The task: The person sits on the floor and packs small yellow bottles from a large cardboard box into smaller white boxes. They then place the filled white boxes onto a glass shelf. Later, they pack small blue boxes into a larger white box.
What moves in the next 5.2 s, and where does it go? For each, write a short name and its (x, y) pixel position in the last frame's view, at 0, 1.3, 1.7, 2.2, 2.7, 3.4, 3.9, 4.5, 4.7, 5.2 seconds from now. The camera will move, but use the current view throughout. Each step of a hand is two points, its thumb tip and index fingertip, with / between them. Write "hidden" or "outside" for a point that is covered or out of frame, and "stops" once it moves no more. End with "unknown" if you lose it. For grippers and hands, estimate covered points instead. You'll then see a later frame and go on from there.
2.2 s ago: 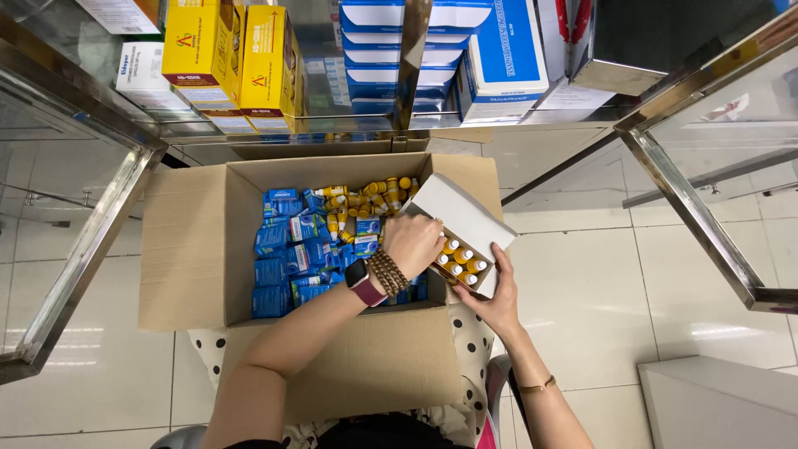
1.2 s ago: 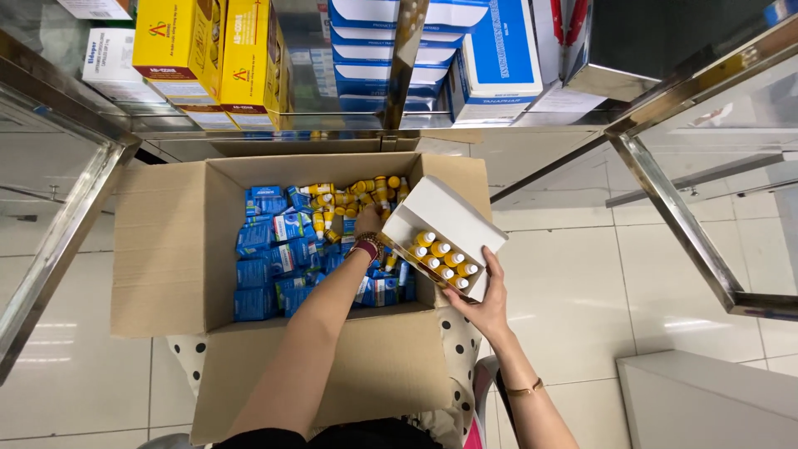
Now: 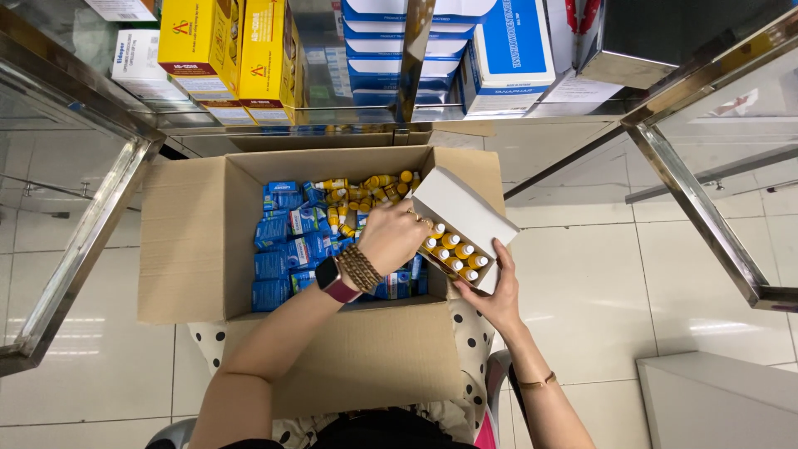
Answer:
small yellow bottle with white cap: hidden (349, 205) (432, 221) stops
small yellow bottle with white cap: hidden hidden hidden hidden hidden (346, 177) (413, 222) (405, 228) stops
left hand: (417, 232)/(420, 232) (349, 201)/(346, 201) (426, 222)/(428, 214) (433, 211)/(433, 213) (342, 211)/(343, 205) (342, 177)/(336, 175) (415, 226)/(408, 218) (410, 216)/(394, 226) (362, 164)/(354, 174) (360, 194)/(363, 188)

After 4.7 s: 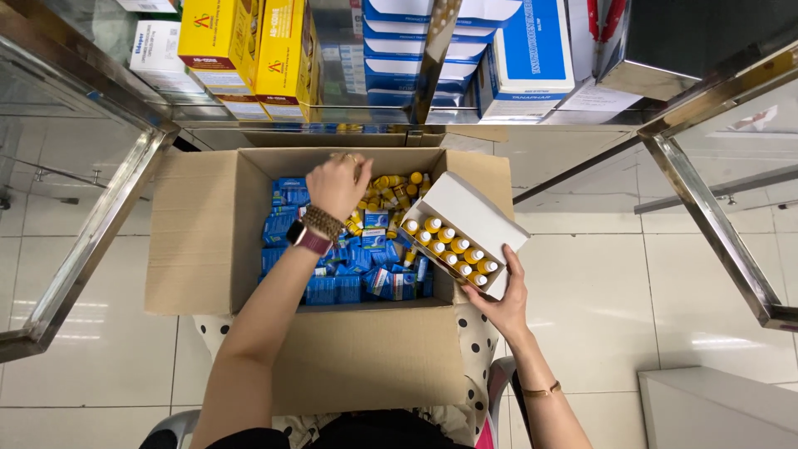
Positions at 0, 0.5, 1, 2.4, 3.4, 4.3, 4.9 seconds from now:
left hand: (371, 162)/(363, 171) (367, 191)/(370, 186) (363, 191)/(348, 190) (412, 203)/(421, 198) (406, 207)/(428, 193) (427, 236)/(427, 198) (430, 238)/(425, 203)
right hand: (466, 288)/(508, 248) (468, 286)/(510, 246) (469, 286)/(512, 246) (466, 287)/(514, 246) (497, 287)/(486, 268) (479, 276)/(480, 257) (485, 273)/(484, 255)

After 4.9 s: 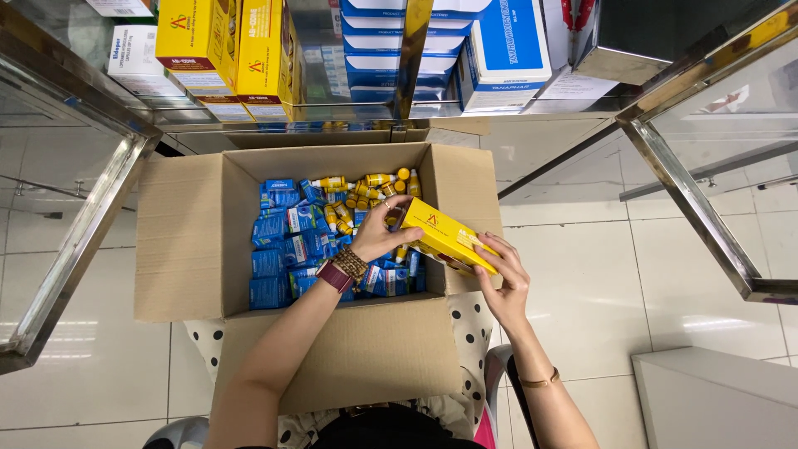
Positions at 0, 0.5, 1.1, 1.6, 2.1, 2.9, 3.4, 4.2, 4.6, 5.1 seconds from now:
yellow carton with white interior: (449, 238) (445, 237) (387, 220) (254, 28) (244, 4) (248, 18) stops
yellow carton with white interior: hidden hidden hidden hidden hidden outside (424, 209) (455, 240) stops
left hand: (421, 234)/(414, 199) (414, 241)/(412, 200) (353, 240)/(353, 209) (276, 69)/(244, 55) (270, 44)/(243, 45) outside (375, 222)/(363, 180) (408, 257)/(415, 216) (440, 233)/(416, 198) (413, 206)/(409, 209)
right hand: (476, 265)/(474, 248) (466, 272)/(467, 251) (493, 262)/(505, 237) (476, 263)/(475, 249) (475, 263)/(471, 250) (479, 262)/(471, 248) (478, 298)/(472, 288) (462, 285)/(485, 233) (462, 275)/(503, 259) (465, 282)/(511, 264)

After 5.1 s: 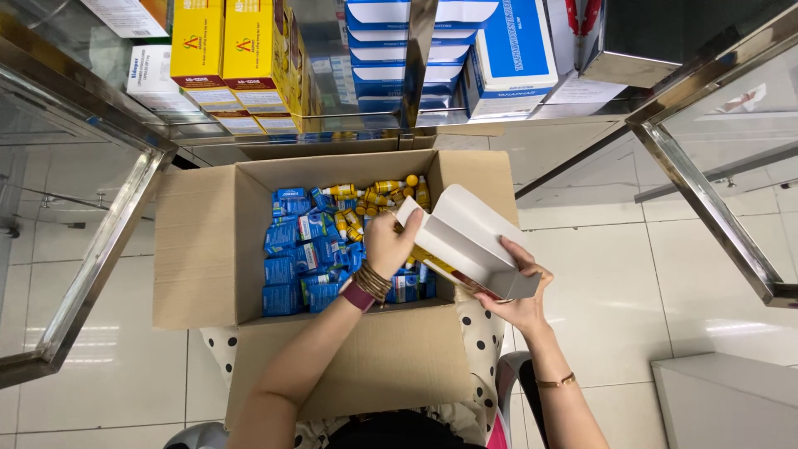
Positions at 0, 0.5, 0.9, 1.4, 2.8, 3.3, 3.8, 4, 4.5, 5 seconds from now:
yellow carton with white interior: (466, 246) (473, 241) (477, 236) (468, 228) (475, 223) (471, 218) (472, 216) (471, 216) (473, 222) (475, 222)
small yellow bottle with white cap: hidden hidden hidden hidden (430, 264) (500, 253) (503, 255) (502, 254) (496, 258) (496, 258)
left hand: (420, 214)/(417, 217) (441, 237)/(423, 208) (420, 217)/(420, 206) (414, 214)/(414, 201) (427, 286)/(434, 253) (497, 250)/(493, 249) (500, 256)/(497, 253) (490, 254)/(490, 256) (424, 223)/(423, 222) (347, 222)/(347, 212)
right hand: (474, 290)/(521, 272) (475, 289)/(525, 270) (521, 282)/(513, 266) (462, 281)/(503, 236) (476, 273)/(519, 234) stops

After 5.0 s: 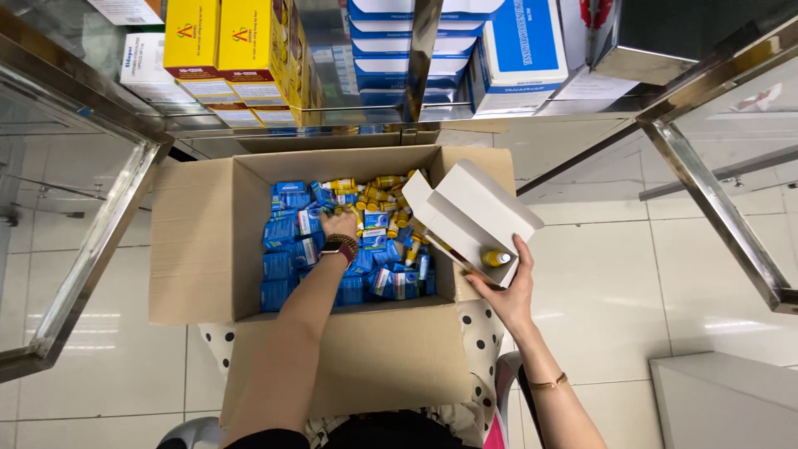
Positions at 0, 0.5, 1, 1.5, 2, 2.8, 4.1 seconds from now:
small yellow bottle with white cap: hidden (356, 216) (489, 265) (485, 271) stops
small yellow bottle with white cap: hidden hidden hidden hidden hidden (396, 251) (471, 261)
left hand: (344, 219)/(344, 208) (354, 225)/(351, 228) (484, 273)/(489, 264) (395, 185)/(393, 191) (345, 221)/(344, 220) (394, 249)/(392, 244) (351, 221)/(351, 223)

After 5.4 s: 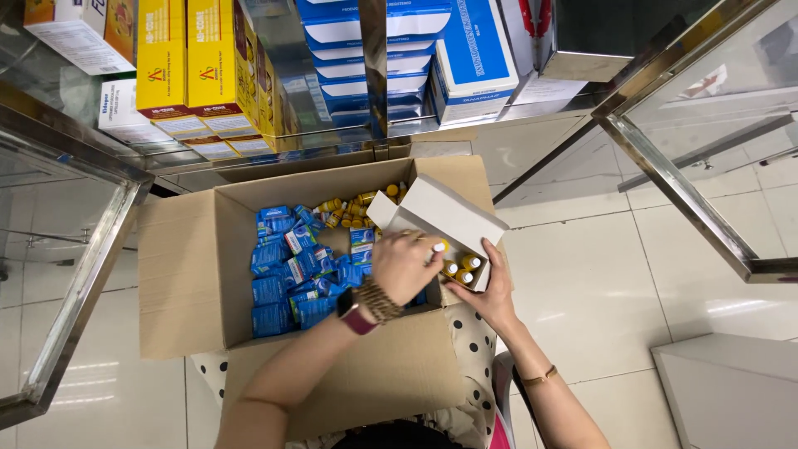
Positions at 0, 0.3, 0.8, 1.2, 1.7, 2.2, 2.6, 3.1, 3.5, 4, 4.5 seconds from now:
small yellow bottle with white cap: (440, 248) (457, 256) stops
small yellow bottle with white cap: hidden hidden hidden hidden (397, 273) (445, 242) stops
small yellow bottle with white cap: hidden hidden hidden hidden hidden hidden hidden hidden hidden (412, 263) (439, 257)
left hand: (439, 249)/(437, 243) (463, 251)/(455, 254) (399, 251)/(390, 257) (413, 240)/(406, 235) (403, 286)/(399, 269) (453, 245)/(442, 237) (408, 241)/(400, 248) (400, 263)/(401, 263) (397, 267)/(397, 261) (411, 267)/(408, 253) (444, 250)/(434, 250)

